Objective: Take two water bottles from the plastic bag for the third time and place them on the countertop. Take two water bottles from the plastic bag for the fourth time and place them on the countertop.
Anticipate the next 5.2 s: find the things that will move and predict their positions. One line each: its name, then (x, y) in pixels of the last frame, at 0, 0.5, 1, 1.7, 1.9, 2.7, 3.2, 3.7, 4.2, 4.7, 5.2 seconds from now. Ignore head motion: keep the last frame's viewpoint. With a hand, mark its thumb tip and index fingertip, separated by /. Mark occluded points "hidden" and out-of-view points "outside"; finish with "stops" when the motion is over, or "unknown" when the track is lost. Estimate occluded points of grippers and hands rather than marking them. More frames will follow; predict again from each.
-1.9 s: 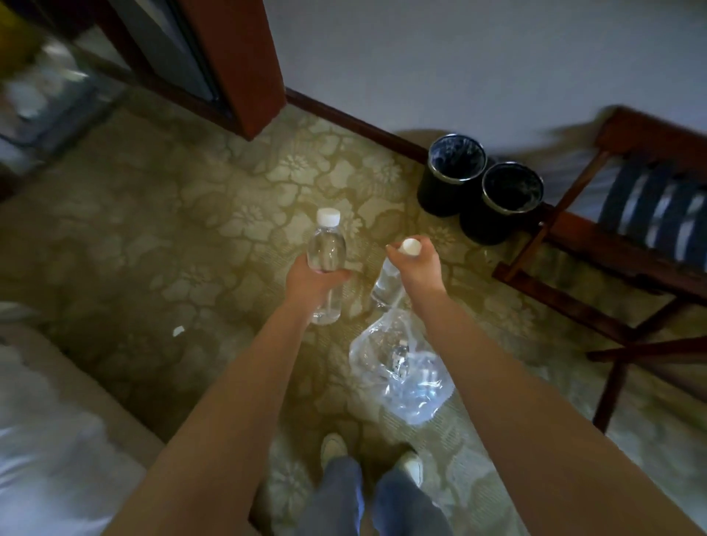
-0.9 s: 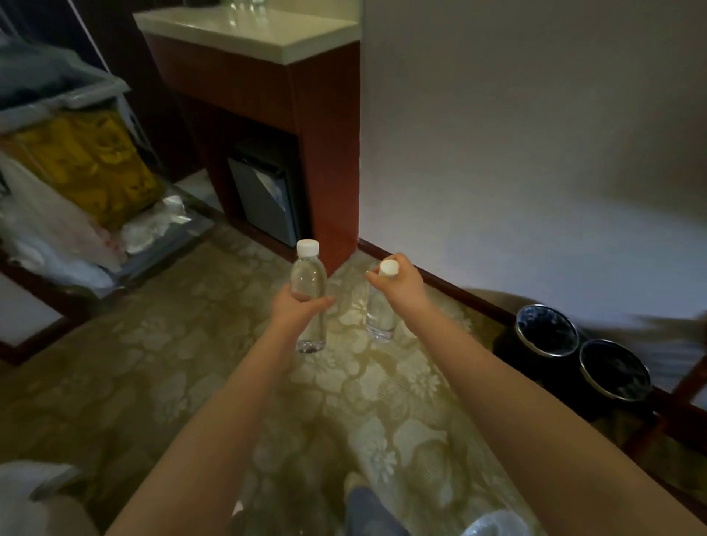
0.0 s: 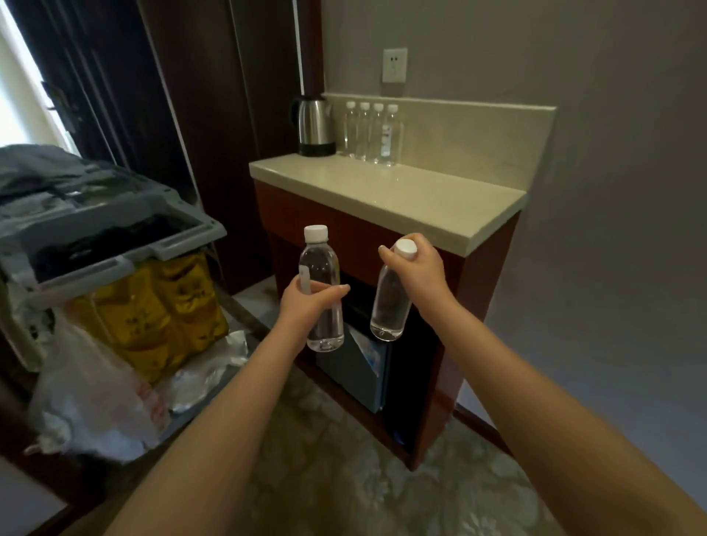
clear water bottle with white cap: (393, 293) (364, 145) (373, 121) (399, 136) (403, 138) (402, 136) (402, 136) (402, 136) (402, 136) hidden hidden
water bottle with red and white label: (321, 290) (320, 158) (349, 126) (377, 142) (375, 138) (375, 138) (408, 140) (418, 140) (397, 130) hidden hidden
left hand: (347, 286)/(330, 286) (337, 155)/(326, 155) (359, 128)/(353, 128) (386, 140)/(383, 142) (383, 141)/(384, 143) (386, 145)/(381, 148) (410, 155)/(409, 156) (399, 133)/(402, 132) (413, 147)/(411, 147) (439, 250)/(446, 253) (534, 504)/(540, 509)
right hand: (379, 247)/(392, 253) (355, 107)/(367, 114) (377, 91)/(385, 97) (401, 115)/(411, 117) (401, 130)/(422, 123) (414, 152)/(421, 150) (410, 130)/(421, 123) (421, 133)/(441, 126) (427, 146)/(425, 146) (447, 269)/(450, 269) outside

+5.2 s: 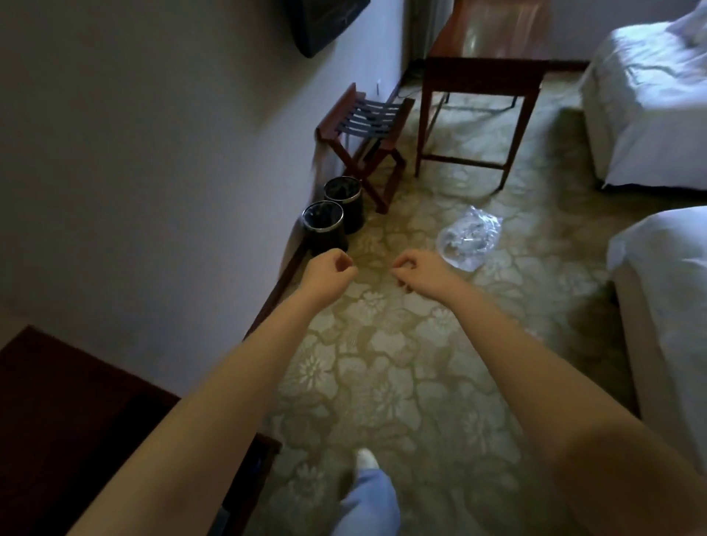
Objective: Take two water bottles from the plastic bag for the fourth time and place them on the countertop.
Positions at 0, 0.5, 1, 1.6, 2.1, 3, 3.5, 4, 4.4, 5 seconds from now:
clear water bottle with white cap: hidden hidden hidden hidden hidden hidden hidden hidden (479, 224) (463, 244)
clear water bottle with white cap: hidden hidden hidden hidden hidden hidden hidden (470, 236) (460, 220) (465, 236)
left hand: (354, 268)/(354, 266) (458, 199)/(451, 203) (517, 155)/(509, 159) (512, 126)/(509, 130) (504, 135)/(504, 137) (476, 216)/(475, 217) (463, 234)/(463, 236) (475, 228)/(463, 240) (467, 219)/(460, 226) (466, 228)/(461, 238)
right hand: (390, 268)/(390, 270) (482, 205)/(483, 208) (539, 153)/(537, 158) (525, 121)/(522, 125) (512, 118)/(510, 125) (481, 209)/(477, 214) (469, 234)/(457, 240) (469, 232)/(465, 234) (455, 212)/(454, 215) (462, 255)/(447, 246)

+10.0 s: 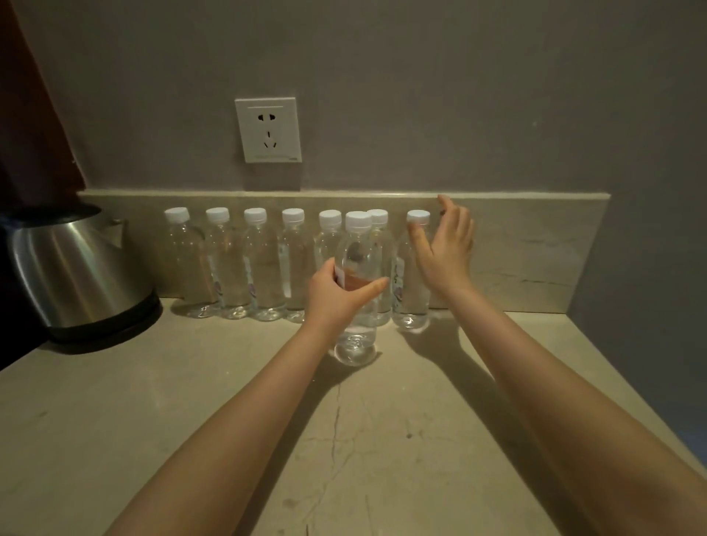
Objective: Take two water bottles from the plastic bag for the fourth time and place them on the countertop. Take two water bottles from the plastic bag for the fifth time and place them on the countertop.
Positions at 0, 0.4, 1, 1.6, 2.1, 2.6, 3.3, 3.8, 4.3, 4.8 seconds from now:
clear water bottle with white cap: (357, 283) (464, 284) (453, 271) (445, 273) (437, 271) (442, 267) (442, 267) (442, 267) (442, 267) hidden
water bottle with red and white label: (295, 265) (295, 265) (295, 265) (295, 265) (295, 265) (293, 276) (293, 273) (280, 274) hidden hidden
left hand: (390, 281)/(351, 281) (502, 294)/(462, 279) (413, 215)/(416, 207) (427, 236)/(413, 208) (419, 235)/(405, 212) (345, 247)/(318, 204) (323, 270)/(313, 228) (394, 247)/(395, 246) outside unknown
right hand: (412, 219)/(436, 200) (449, 220)/(471, 230) (451, 219)/(461, 227) (440, 310)/(454, 293) (433, 309)/(449, 294) (410, 301)/(422, 311) (335, 332)/(336, 318) (414, 316)/(413, 313) outside unknown

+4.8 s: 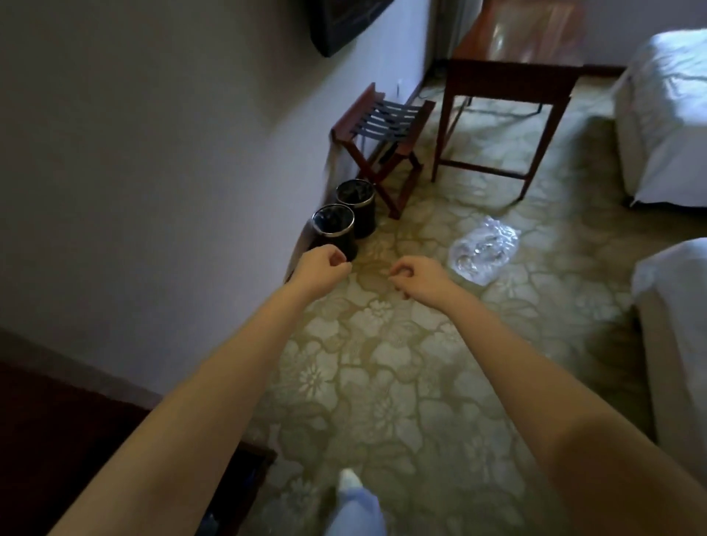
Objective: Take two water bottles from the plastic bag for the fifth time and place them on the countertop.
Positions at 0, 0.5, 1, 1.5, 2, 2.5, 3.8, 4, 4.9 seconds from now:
water bottle with red and white label: hidden hidden hidden hidden hidden hidden hidden (503, 231) (492, 246)
water bottle with blue and white label: hidden hidden hidden hidden hidden hidden (483, 246) (481, 229) (475, 241)
clear plastic bag: (484, 251) (484, 251) (484, 251) (484, 251) (484, 251) (484, 251) (496, 234) (504, 224) (504, 224)
left hand: (349, 263)/(346, 262) (455, 187)/(450, 191) (533, 146)/(528, 149) (536, 124)/(532, 128) (525, 138)/(520, 144) (506, 200)/(505, 205) (468, 239)/(466, 243) (479, 223)/(467, 234) (479, 235)/(473, 240)
right hand: (387, 277)/(387, 278) (484, 197)/(483, 199) (557, 146)/(554, 150) (561, 117)/(557, 121) (531, 116)/(527, 125) (510, 187)/(508, 192) (485, 246)/(478, 245) (475, 223)/(470, 223) (479, 259)/(484, 254)

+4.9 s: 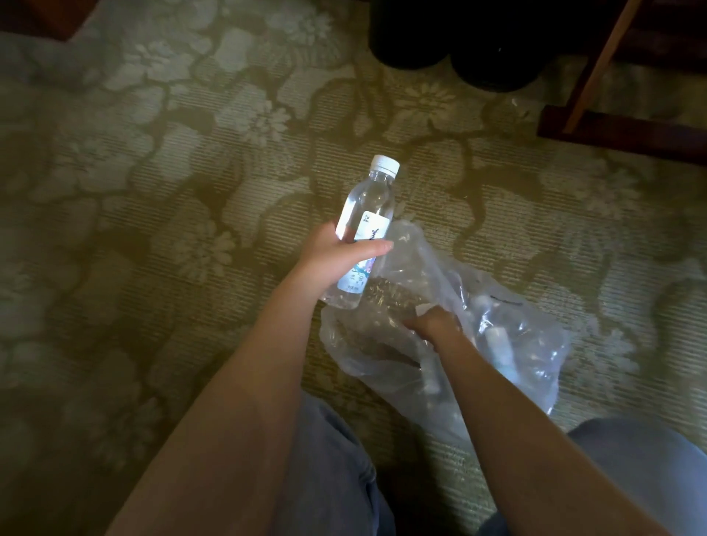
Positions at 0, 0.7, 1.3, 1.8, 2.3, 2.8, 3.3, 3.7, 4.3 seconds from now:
water bottle with red and white label: (430, 348) (408, 306) hidden hidden hidden hidden hidden hidden hidden
water bottle with blue and white label: (361, 233) (318, 233) hidden hidden hidden hidden hidden hidden hidden
left hand: (393, 249)/(381, 235) (359, 245)/(333, 243) unknown
right hand: (400, 318)/(414, 331) (375, 284)/(387, 265) unknown

